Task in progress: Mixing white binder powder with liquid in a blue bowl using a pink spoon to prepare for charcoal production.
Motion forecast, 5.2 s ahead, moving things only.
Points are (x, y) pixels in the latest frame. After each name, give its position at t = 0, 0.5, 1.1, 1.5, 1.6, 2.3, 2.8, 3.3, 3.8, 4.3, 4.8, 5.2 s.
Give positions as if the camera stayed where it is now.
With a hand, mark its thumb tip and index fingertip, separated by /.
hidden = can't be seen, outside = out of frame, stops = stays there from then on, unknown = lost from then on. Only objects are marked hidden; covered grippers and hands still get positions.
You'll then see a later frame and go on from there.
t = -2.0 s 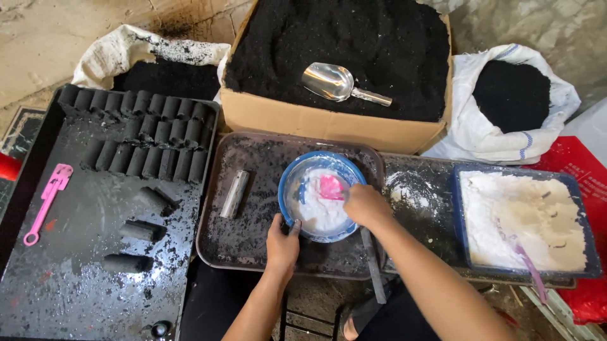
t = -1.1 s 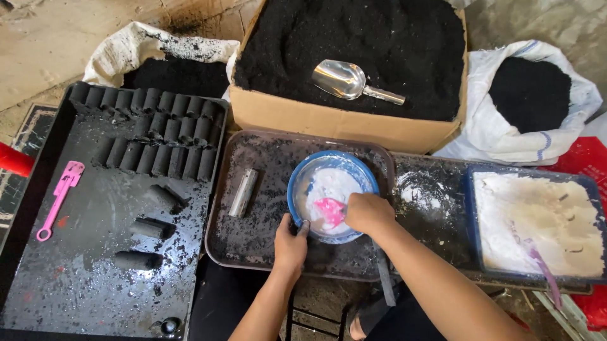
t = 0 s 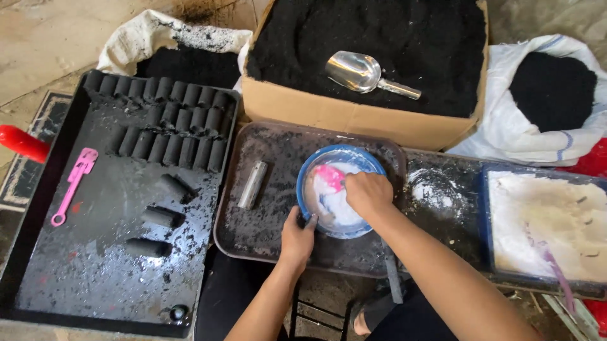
pink spoon: (335, 178) (334, 185) (363, 186) (367, 208) (369, 207) (375, 209) (353, 210) (381, 175) (334, 203) (334, 202) (365, 180) (340, 176)
left hand: (314, 214)/(301, 206) (317, 212)/(305, 203) (318, 213)/(302, 204) (319, 216)/(305, 212) (317, 216)/(300, 209) (307, 185)/(295, 164) (305, 174)/(297, 168) (306, 176)/(296, 170) (309, 174)/(299, 168) (317, 174)/(307, 167) (311, 174)/(300, 167) (312, 174)/(302, 165)
right hand: (355, 187)/(356, 196) (349, 199)/(353, 199) (385, 194)/(386, 204) (389, 212)/(395, 226) (392, 210)/(397, 224) (396, 216)/(396, 227) (374, 220)/(372, 217) (393, 197)/(393, 202) (351, 229)/(349, 217) (356, 211)/(351, 206) (382, 202)/(379, 188) (355, 202)/(348, 181)

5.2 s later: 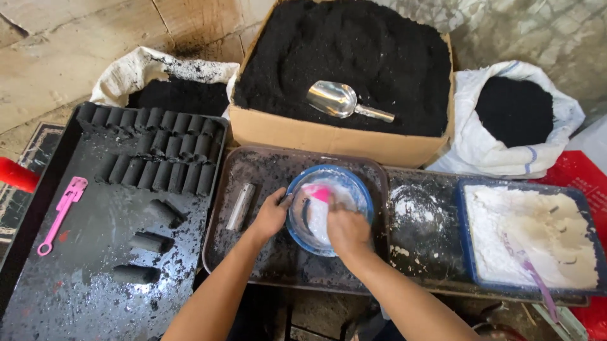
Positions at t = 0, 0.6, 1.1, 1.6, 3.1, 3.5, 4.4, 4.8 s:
pink spoon: (323, 195) (332, 221) (346, 203) (323, 230) (344, 222) (335, 235) (336, 224) (338, 209)
right hand: (338, 220)/(331, 199) (356, 226)/(335, 212) (359, 225)/(360, 215) (337, 254)/(330, 254) (358, 235)/(358, 242) (368, 252)/(344, 232) (354, 228)/(357, 229) (362, 226)/(360, 228)

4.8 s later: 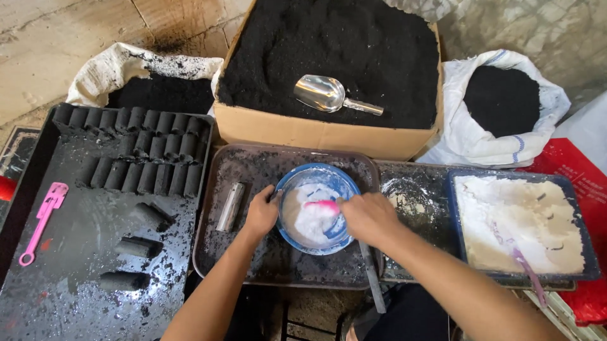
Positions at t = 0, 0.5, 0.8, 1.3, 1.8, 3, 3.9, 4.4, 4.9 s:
pink spoon: (328, 206) (323, 225) (330, 202) (310, 225) (325, 188) (328, 234) (332, 222) (344, 204) (329, 231)
left hand: (279, 191)/(272, 185) (279, 191)/(271, 186) (280, 193)/(272, 188) (277, 192)/(272, 186) (291, 189)/(285, 184) (274, 193)/(269, 189) (276, 192)/(283, 205) (279, 194)/(275, 189) (283, 192)/(285, 203)
right hand: (353, 221)/(351, 224) (337, 238)/(341, 242) (341, 225)/(335, 212) (335, 236)/(317, 222) (344, 204)/(332, 186) (355, 240)/(338, 231) (357, 221)/(343, 215) (358, 233)/(352, 212) (341, 250)/(337, 240)

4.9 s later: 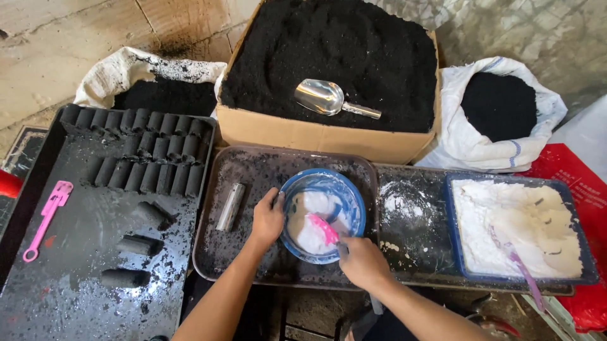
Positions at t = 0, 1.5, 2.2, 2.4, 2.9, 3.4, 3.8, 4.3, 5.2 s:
pink spoon: (327, 231) (341, 199) (323, 228) (333, 204) (318, 230) (320, 226) (329, 196) (343, 194) (330, 218)
left hand: (282, 192)/(284, 203) (286, 186)/(285, 181) (276, 192)/(272, 188) (280, 191)/(277, 186) (285, 190)/(282, 184) (282, 190)/(280, 183) (283, 188)/(287, 204) (283, 194)/(282, 189) (277, 198)/(275, 193)
right hand: (338, 250)/(335, 240) (365, 215)/(347, 197) (344, 239)/(333, 230) (350, 220)/(335, 208) (344, 235)/(326, 226) (344, 235)/(328, 227) (351, 214)/(336, 198) (371, 210)/(352, 192) (334, 234)/(328, 234)

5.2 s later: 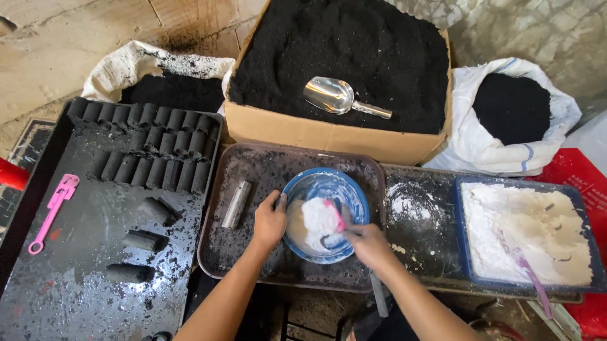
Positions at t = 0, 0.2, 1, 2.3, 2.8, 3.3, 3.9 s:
pink spoon: (337, 217) (339, 208) (324, 219) (333, 191) (338, 215) (324, 230) (318, 228)
right hand: (341, 233)/(335, 233) (350, 229)/(338, 201) (337, 236)/(340, 240) (345, 211)/(348, 217) (352, 222)/(354, 232) (340, 232)/(340, 239) (337, 246)/(335, 249)

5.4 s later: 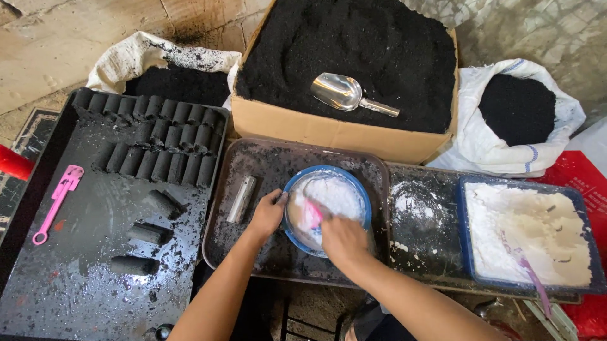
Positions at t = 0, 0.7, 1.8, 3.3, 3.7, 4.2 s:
pink spoon: (314, 213) (310, 207) (348, 227) (351, 225) (325, 223) (348, 198)
left hand: (286, 194)/(280, 192) (286, 190)/(281, 186) (295, 185)/(289, 181) (293, 191)/(288, 186) (295, 194)/(289, 190) (283, 195)/(280, 192)
right hand: (325, 232)/(326, 227) (327, 225)/(319, 205) (357, 259)/(357, 237) (368, 246)/(364, 231) (331, 230)/(330, 235) (359, 219)/(358, 208)

